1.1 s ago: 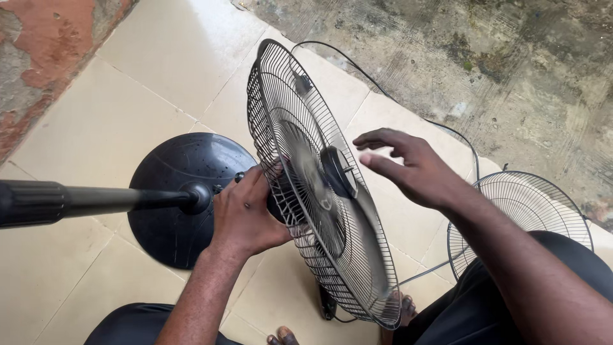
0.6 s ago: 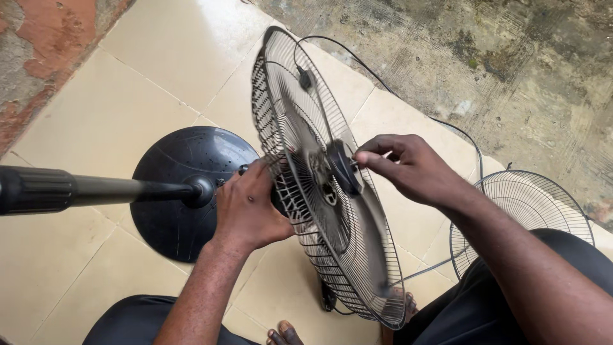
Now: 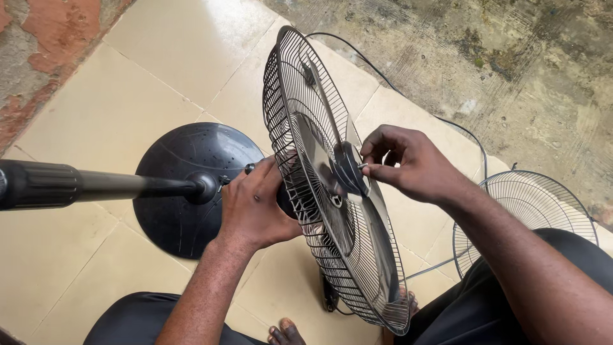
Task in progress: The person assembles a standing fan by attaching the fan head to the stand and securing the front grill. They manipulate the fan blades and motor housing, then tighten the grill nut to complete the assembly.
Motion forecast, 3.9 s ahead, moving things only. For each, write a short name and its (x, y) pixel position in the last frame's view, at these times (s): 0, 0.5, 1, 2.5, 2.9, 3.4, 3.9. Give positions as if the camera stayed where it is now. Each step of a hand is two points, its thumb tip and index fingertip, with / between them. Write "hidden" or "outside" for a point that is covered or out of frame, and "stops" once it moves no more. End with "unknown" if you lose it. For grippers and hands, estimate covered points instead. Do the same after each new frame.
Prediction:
black fan head with blades and rear wire grill: (328, 180) (334, 181) (341, 179) (352, 161) (369, 150) (387, 142) (400, 145)
left hand: (314, 214)/(292, 166) (312, 221)/(291, 154) (317, 229)/(303, 150) (330, 203)/(300, 152) (345, 182)/(315, 132) (329, 149)/(294, 106) (347, 198)/(337, 188)
right hand: (363, 171)/(366, 162) (365, 158)/(374, 178) (345, 197)/(345, 131) (403, 223)/(385, 173) (420, 198)/(407, 155) (426, 173)/(421, 127) (415, 148)/(418, 110)

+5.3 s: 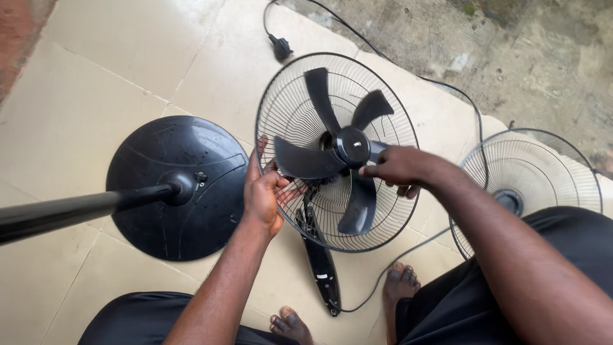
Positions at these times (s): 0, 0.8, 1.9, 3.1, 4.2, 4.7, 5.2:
black fan head with blades and rear wire grill: (340, 151) (344, 148) (343, 146) (353, 148) stops
left hand: (279, 182)/(263, 139) (307, 188)/(305, 180) (331, 168)/(329, 156) (343, 177)/(340, 148) (339, 167)/(344, 136) (348, 173)/(343, 136) (350, 175)/(347, 140)
right hand: (362, 173)/(382, 179) (359, 152)/(346, 153) (365, 149)/(334, 157) (360, 147)/(344, 157) (345, 146)/(361, 131) (336, 147)/(356, 137) (344, 144)/(356, 125)

